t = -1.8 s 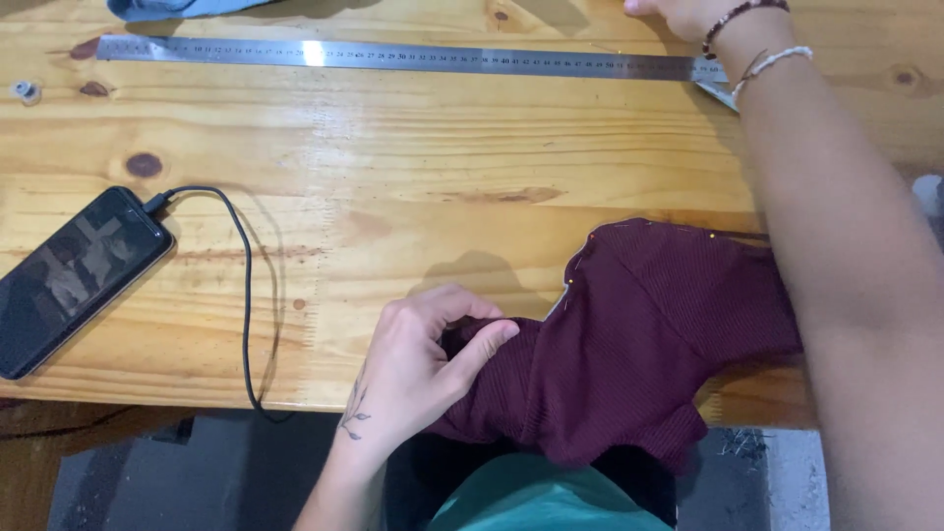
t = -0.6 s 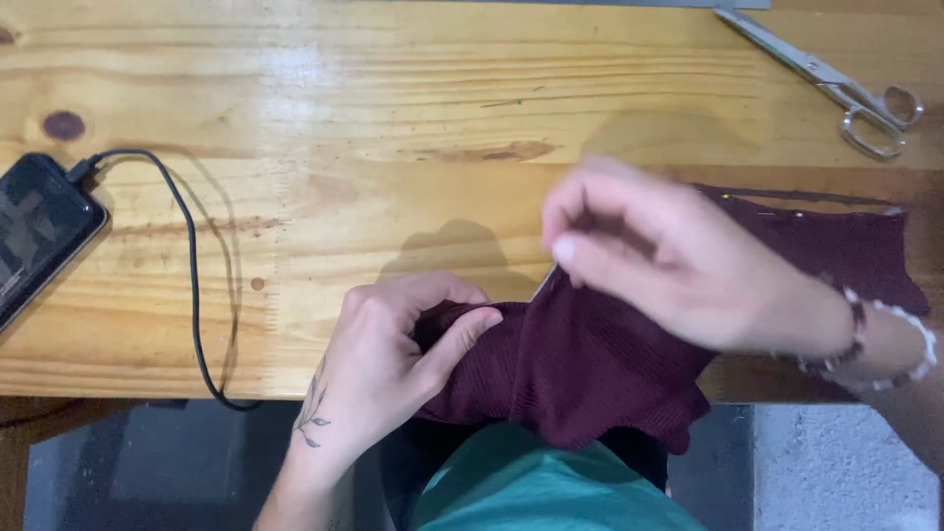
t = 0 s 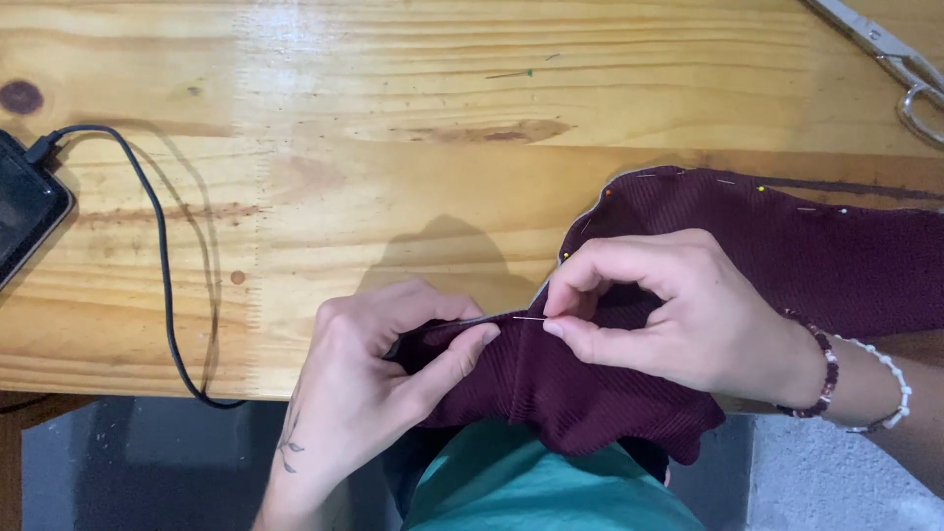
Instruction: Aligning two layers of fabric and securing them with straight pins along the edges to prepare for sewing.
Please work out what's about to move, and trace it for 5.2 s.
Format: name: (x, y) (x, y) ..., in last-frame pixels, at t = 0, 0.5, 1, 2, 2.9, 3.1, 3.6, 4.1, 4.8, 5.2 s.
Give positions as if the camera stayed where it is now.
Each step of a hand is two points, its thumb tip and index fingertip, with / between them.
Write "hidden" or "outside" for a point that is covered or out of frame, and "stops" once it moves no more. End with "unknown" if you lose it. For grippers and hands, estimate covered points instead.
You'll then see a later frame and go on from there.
maroon ribbed fabric with grey lining: (619, 376) (616, 384) (602, 381) (607, 389) (604, 389) (604, 386) (604, 383) (607, 378) (590, 385) (575, 402)
left hand: (490, 333)/(486, 333) (501, 340)/(493, 335) (479, 336)/(485, 337) (507, 340)/(505, 329) (505, 323)/(505, 340) (506, 326)/(500, 347) (508, 339)/(505, 332) (508, 331)/(523, 337) (458, 352)/(464, 337) (460, 359)/(456, 357)
right hand: (550, 332)/(555, 322) (532, 324)/(567, 322) (529, 328)/(596, 317) (554, 328)/(628, 323) (548, 326)/(604, 326) (545, 326)/(602, 326) (531, 324)/(596, 316) (547, 315)/(628, 298) (538, 348)/(530, 317) (530, 364)/(523, 320)

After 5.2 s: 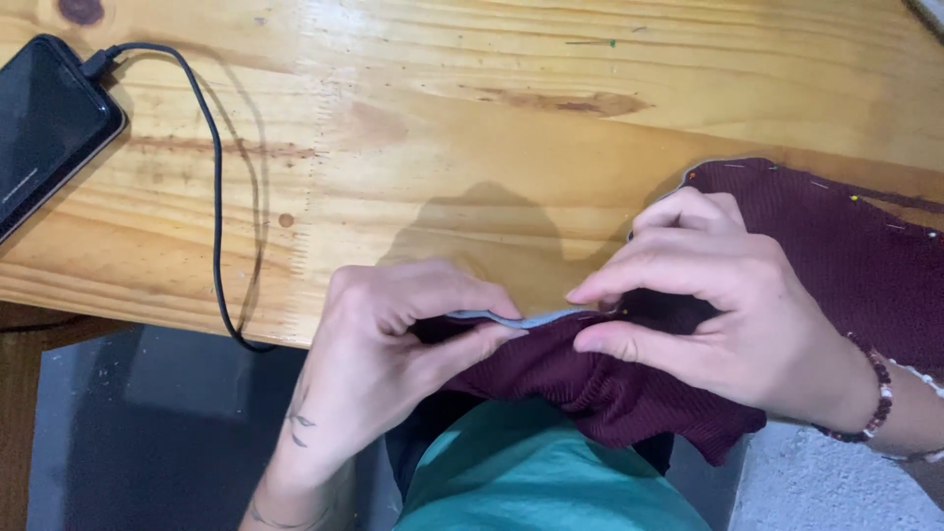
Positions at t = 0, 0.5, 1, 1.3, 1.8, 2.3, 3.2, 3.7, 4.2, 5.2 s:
maroon ribbed fabric with grey lining: (634, 386) (635, 409) (652, 384) (703, 337) (655, 366) (630, 380) (716, 271) (716, 276) (722, 275) (728, 272)
green-headed straight pin: (593, 43) (593, 43) (593, 43) (593, 43) (556, 158) (510, 301) (497, 303) hidden hidden (553, 312)
left hand: (520, 329)/(516, 326) (521, 331)/(517, 326) (513, 301)/(507, 317) (508, 302)/(499, 320) (503, 301)/(495, 315) (479, 302)/(479, 310) (483, 331)/(483, 307) (463, 334)/(478, 324) (487, 326)/(504, 333) (504, 347)/(515, 341)
right hand: (583, 345)/(582, 298) (542, 338)/(547, 320) (555, 325)/(555, 306) (589, 99)/(608, 53) (567, 221)/(547, 224) (532, 306)/(529, 304) (512, 317)/(505, 305) (514, 311)/(513, 314) (524, 314)/(532, 314) (529, 367)/(515, 316)

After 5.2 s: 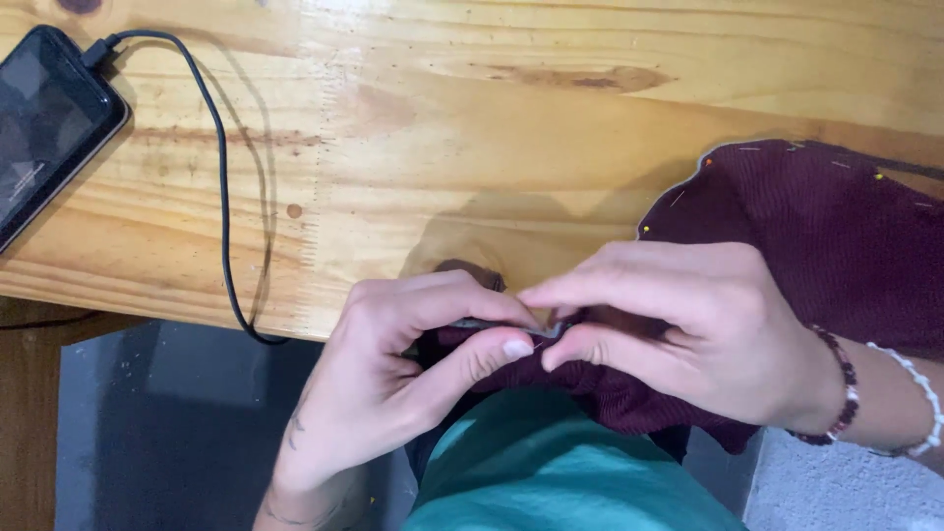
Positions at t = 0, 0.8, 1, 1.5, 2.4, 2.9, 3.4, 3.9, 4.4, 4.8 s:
maroon ribbed fabric with grey lining: (767, 258) (673, 421) (671, 413) (692, 412) (681, 413) (680, 399) (755, 332) (734, 346) (735, 295) (751, 298)
left hand: (524, 341)/(535, 334) (529, 340)/(510, 314) (524, 328)/(506, 324) (551, 340)/(518, 327) (518, 319)/(521, 298) (493, 280)/(453, 242) (478, 276)/(417, 250) (469, 279)/(406, 258) (453, 339)/(381, 313) (459, 346)/(376, 326)
right hand: (550, 360)/(534, 307) (570, 340)/(559, 305) (580, 331)/(557, 288) (572, 323)/(568, 319) (572, 315)/(570, 310) (554, 313)/(559, 307) outside outside (512, 355)/(500, 337) (514, 340)/(512, 327)

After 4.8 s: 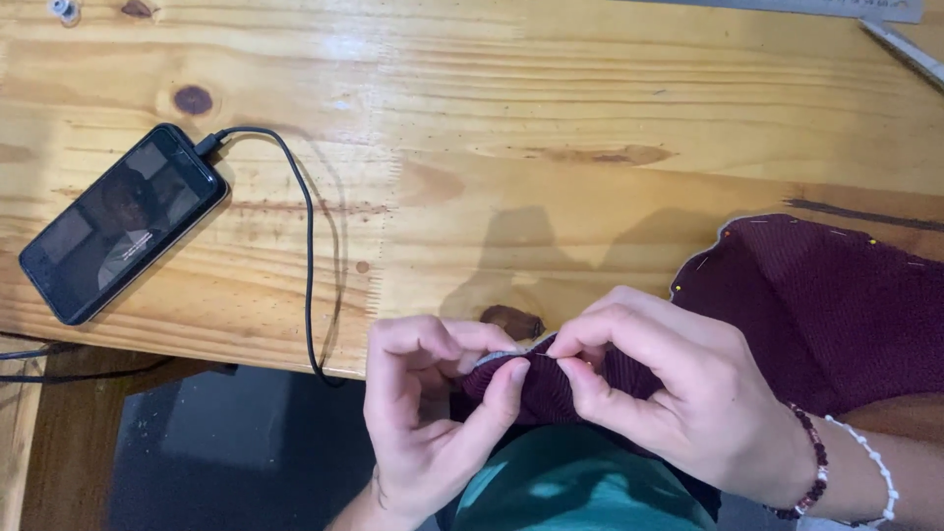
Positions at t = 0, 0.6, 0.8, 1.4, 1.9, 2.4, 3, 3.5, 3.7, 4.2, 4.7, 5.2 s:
maroon ribbed fabric with grey lining: (760, 324) (771, 316) (765, 313) (761, 319) (770, 304) (679, 397) (684, 308) (700, 295) (696, 281) (669, 266) (657, 286) (725, 296)
yellow-headed straight pin: (540, 354) hidden hidden hidden (589, 371) (541, 294) hidden hidden hidden hidden hidden hidden
left hand: (519, 375)/(452, 358) (557, 395)/(498, 444) (554, 404)/(488, 397) (533, 397)/(487, 371) (549, 394)/(468, 373) (505, 300)/(469, 315) (582, 145)/(585, 143) (691, 333)/(671, 208) (687, 322)/(665, 201) (703, 325)/(696, 201) (691, 360)/(695, 262) (846, 440)/(866, 313)
right hand: (564, 369)/(562, 358) (570, 366)/(570, 354) (578, 351)/(572, 349) (584, 359)/(583, 371) (571, 403)/(594, 357) (635, 370)/(617, 335) (870, 207)/(846, 167) (819, 323)/(925, 202) (810, 305)/(921, 179) (720, 323)/(820, 179) (865, 406)/(905, 314) outside

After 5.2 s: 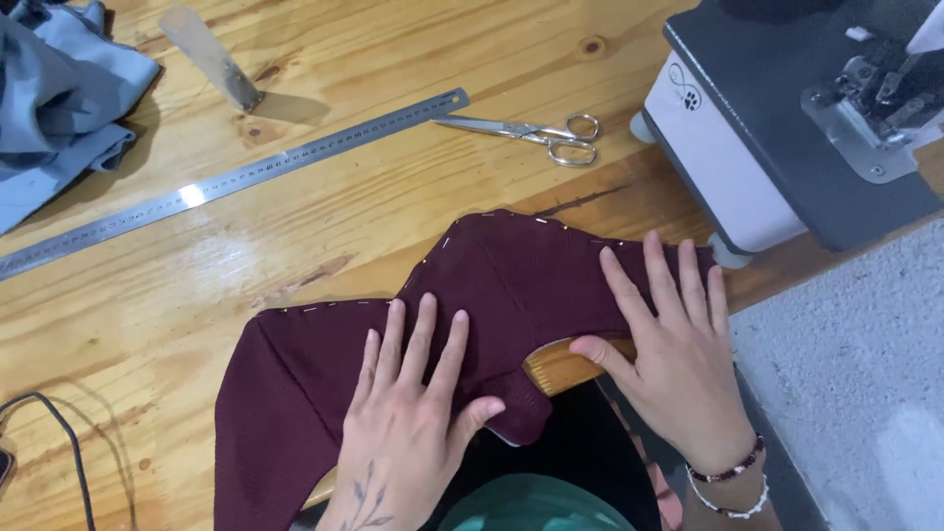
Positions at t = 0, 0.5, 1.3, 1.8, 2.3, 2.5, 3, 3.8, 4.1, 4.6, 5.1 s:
maroon ribbed fabric with grey lining: (472, 324) (429, 350) (429, 350) (429, 350) (429, 350) (429, 350) (429, 350) (429, 350) (443, 344) (427, 413) (442, 420)
translucent plastic pin container: (212, 60) (212, 60) (177, 89) (179, 252) (196, 265) (201, 268) (187, 254) (122, 319) stops
straight pin: hidden hidden hidden hidden hidden hidden hidden hidden hidden (222, 459) (238, 482)
left hand: (505, 402)/(463, 313) (226, 433)/(212, 381) (196, 241)/(117, 187) (187, 307)/(160, 238) (240, 292)/(185, 258) (212, 299)/(191, 262) (197, 296)/(171, 251) (147, 335)/(2, 319) (234, 367)/(214, 361) (225, 465)/(208, 475) (244, 477)/(221, 467)
right hand: (575, 346)/(604, 251) (448, 246)/(431, 194) (181, 92)/(150, 58) (195, 236)/(190, 251) (210, 259)/(203, 258) (208, 265)/(205, 260) (212, 219)/(182, 218) (263, 224)/(264, 229) (204, 252)/(201, 259) (221, 445)/(213, 449) (228, 448)/(231, 465)

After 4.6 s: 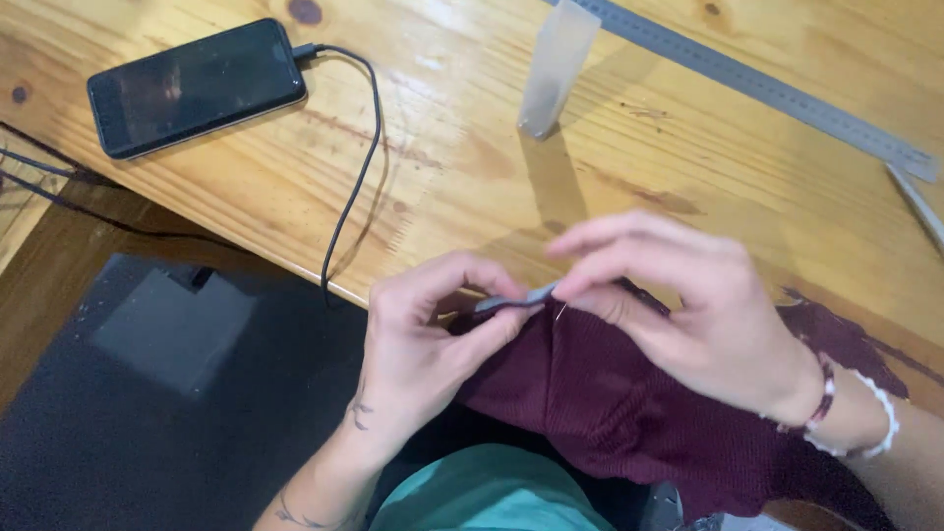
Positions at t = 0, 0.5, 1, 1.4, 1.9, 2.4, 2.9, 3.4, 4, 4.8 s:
maroon ribbed fabric with grey lining: (619, 398) (620, 414) (631, 428) (631, 419) (633, 416) (636, 418) (639, 414) (639, 412) (651, 417) (642, 413)
straight pin: (561, 311) (561, 345) (575, 356) (551, 303) (539, 297) (542, 288) (555, 290) hidden hidden hidden
left hand: (530, 306)/(518, 302) (553, 340)/(544, 311) (533, 327)/(529, 313) (524, 311)/(527, 303) (529, 309)/(524, 304) (536, 308)/(534, 300) (548, 325)/(544, 305) (525, 326)/(538, 319) (542, 329)/(553, 325) (508, 353)/(502, 346)
right hand: (573, 300)/(559, 294) (582, 311)/(565, 324) (583, 331)/(579, 332) (564, 303)/(564, 298) (566, 305)/(556, 294) (560, 295)/(550, 284) (568, 288)/(570, 288) (568, 297)/(570, 301) (589, 336)/(566, 307) (567, 317)/(559, 310)

